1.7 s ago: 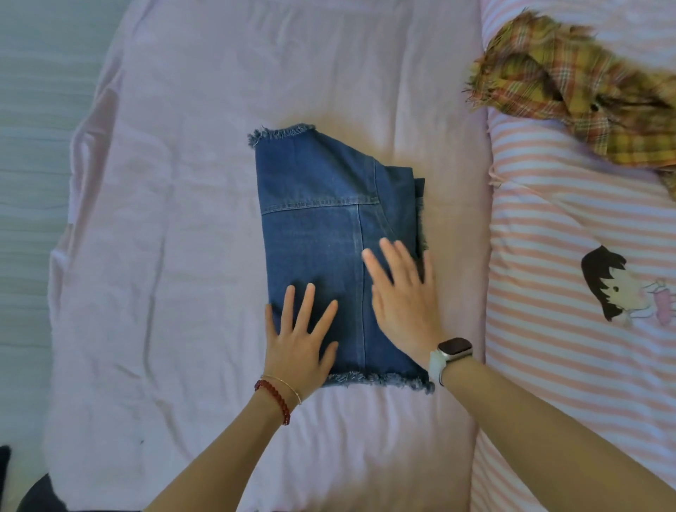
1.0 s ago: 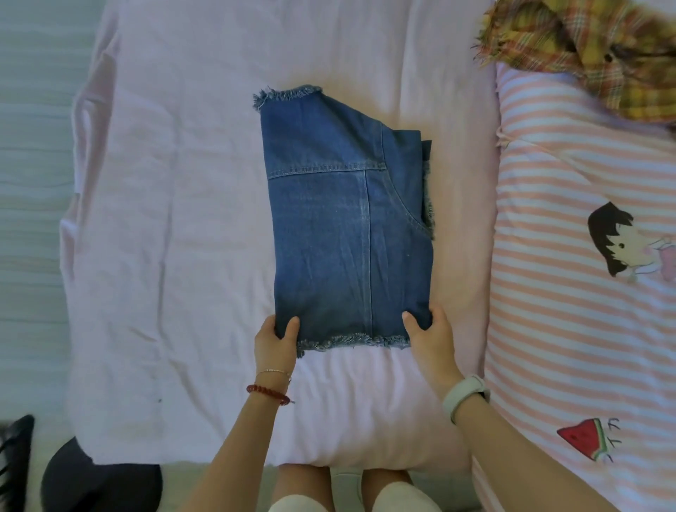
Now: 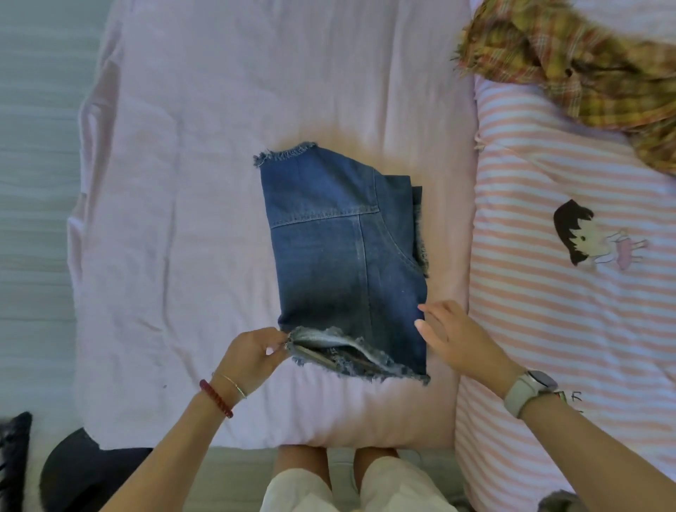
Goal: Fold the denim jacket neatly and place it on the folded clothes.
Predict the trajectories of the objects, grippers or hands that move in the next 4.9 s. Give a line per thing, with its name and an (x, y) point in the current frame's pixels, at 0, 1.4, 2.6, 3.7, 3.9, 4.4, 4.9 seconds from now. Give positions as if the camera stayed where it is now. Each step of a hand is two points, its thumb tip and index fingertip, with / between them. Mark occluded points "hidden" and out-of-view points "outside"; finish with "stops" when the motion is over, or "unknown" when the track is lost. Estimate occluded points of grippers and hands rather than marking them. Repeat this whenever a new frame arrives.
blue denim jacket: (346, 266) (341, 200) (325, 202) (332, 216) (321, 276) (138, 417) outside
left hand: (288, 346)/(291, 346) (285, 206)/(274, 224) (291, 198)/(271, 179) (285, 205)/(260, 178) (260, 266)/(232, 249) (31, 425)/(56, 421) outside
right hand: (417, 321)/(418, 310) (410, 179)/(410, 184) (323, 200)/(316, 177) (380, 201)/(387, 191) (376, 256)/(381, 243) (217, 368)/(223, 350) outside

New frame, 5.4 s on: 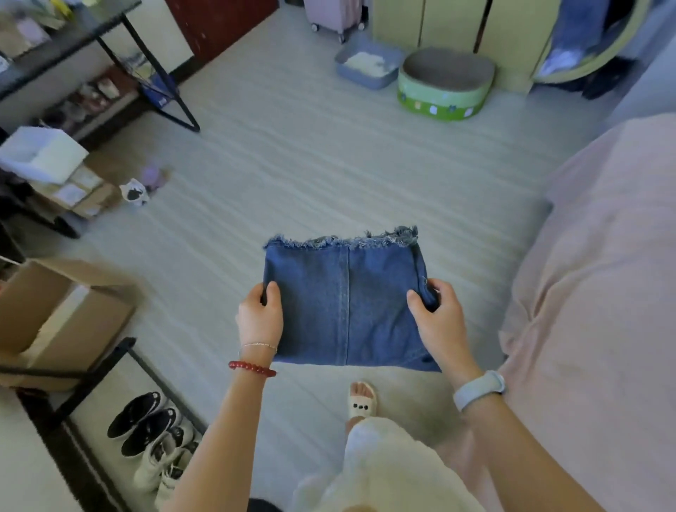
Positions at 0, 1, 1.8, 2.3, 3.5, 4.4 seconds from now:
blue denim jacket: (346, 302) (612, 78) outside outside outside outside
left hand: (270, 284)/(269, 308) (594, 23)/(590, 23) outside outside outside outside
right hand: (408, 290)/(419, 283) (674, 79)/outside outside outside outside outside

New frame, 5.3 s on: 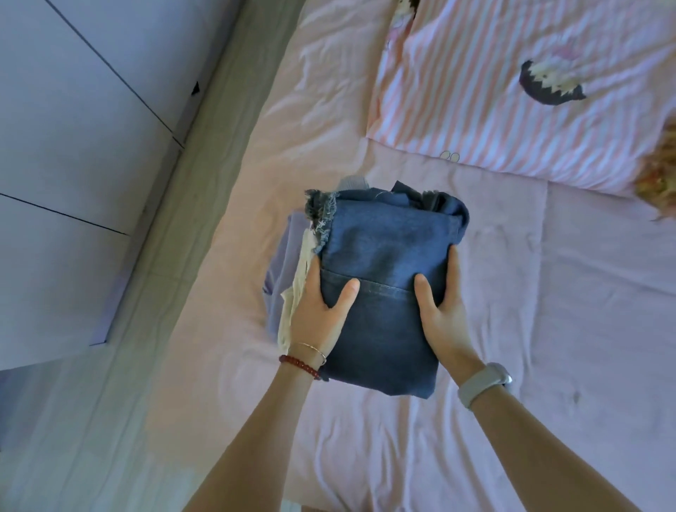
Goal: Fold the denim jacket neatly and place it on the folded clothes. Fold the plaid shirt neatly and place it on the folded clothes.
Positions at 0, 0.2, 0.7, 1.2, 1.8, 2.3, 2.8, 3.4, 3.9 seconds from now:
blue denim jacket: (382, 287) (371, 279) (367, 282) (364, 243) stops
yellow plaid shirt: (661, 169) (661, 169) (661, 169) (661, 169) (661, 169) (661, 169) (661, 169) (661, 169) outside
left hand: (355, 273)/(322, 236) (345, 267)/(312, 240) (346, 280)/(325, 243) (377, 363)/(367, 318) outside outside outside outside outside
right hand: (414, 274)/(448, 242) (402, 267)/(435, 238) (382, 293)/(384, 255) (534, 411)/(532, 366) outside outside outside outside outside

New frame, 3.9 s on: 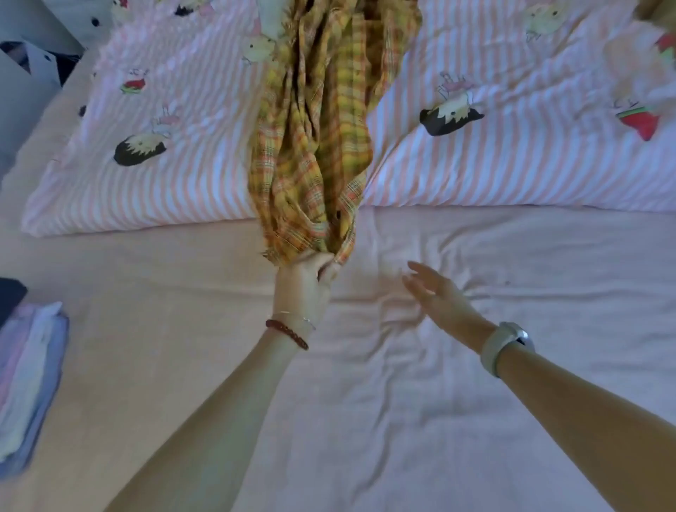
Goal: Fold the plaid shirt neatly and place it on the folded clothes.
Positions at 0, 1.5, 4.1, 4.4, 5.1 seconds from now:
yellow plaid shirt: (322, 116) (468, 320) outside hidden hidden
right hand: (400, 280)/(408, 259) (534, 480)/(569, 413) unknown

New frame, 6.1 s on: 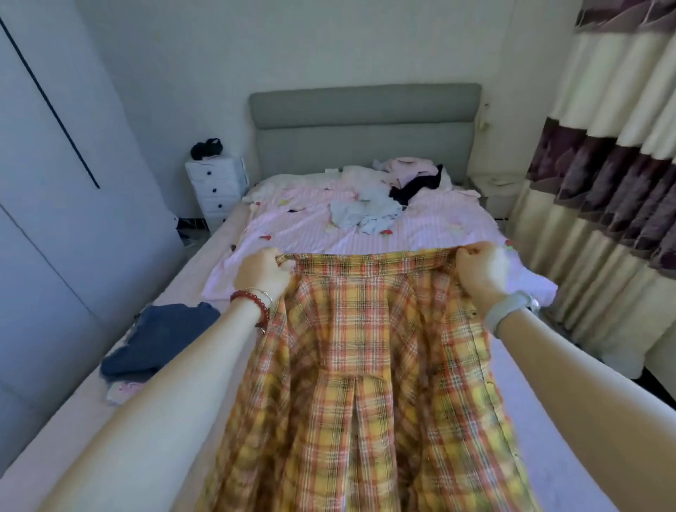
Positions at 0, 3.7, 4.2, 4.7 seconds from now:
yellow plaid shirt: (364, 391) (362, 412) (377, 410) (374, 410)
left hand: (288, 256)/(278, 272) (356, 501)/(352, 477) (425, 464)/(414, 441) (400, 448)/(396, 441)
right hand: (469, 253)/(463, 268) (453, 496)/(460, 473) (460, 487)/(463, 479) (448, 470)/(452, 466)

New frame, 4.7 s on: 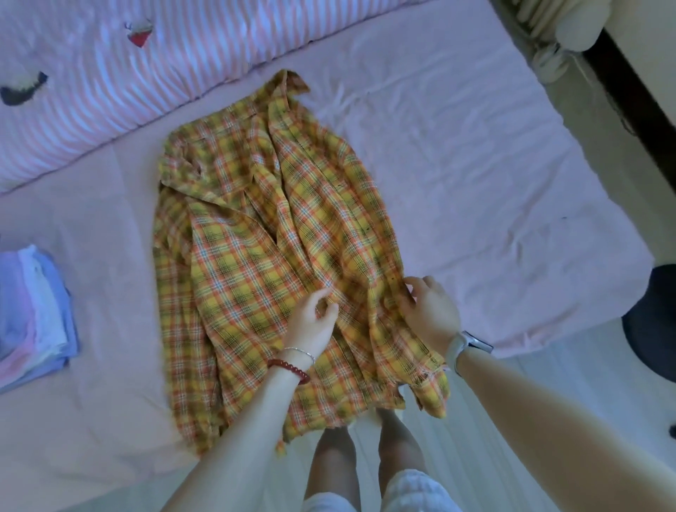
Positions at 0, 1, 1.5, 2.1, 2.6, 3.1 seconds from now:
yellow plaid shirt: (290, 264) (260, 265) (266, 261) (269, 260) (323, 190) (346, 174)
left hand: (336, 298)/(332, 286) (256, 296)/(261, 294) (249, 311)/(241, 312) (289, 288)/(272, 264) (480, 170)/(470, 141) (467, 118)/(436, 96)
right hand: (401, 287)/(405, 276) (335, 256)/(338, 254) (324, 316)/(331, 293) (401, 272)/(395, 271) (565, 148)/(559, 138) (559, 150)/(552, 157)

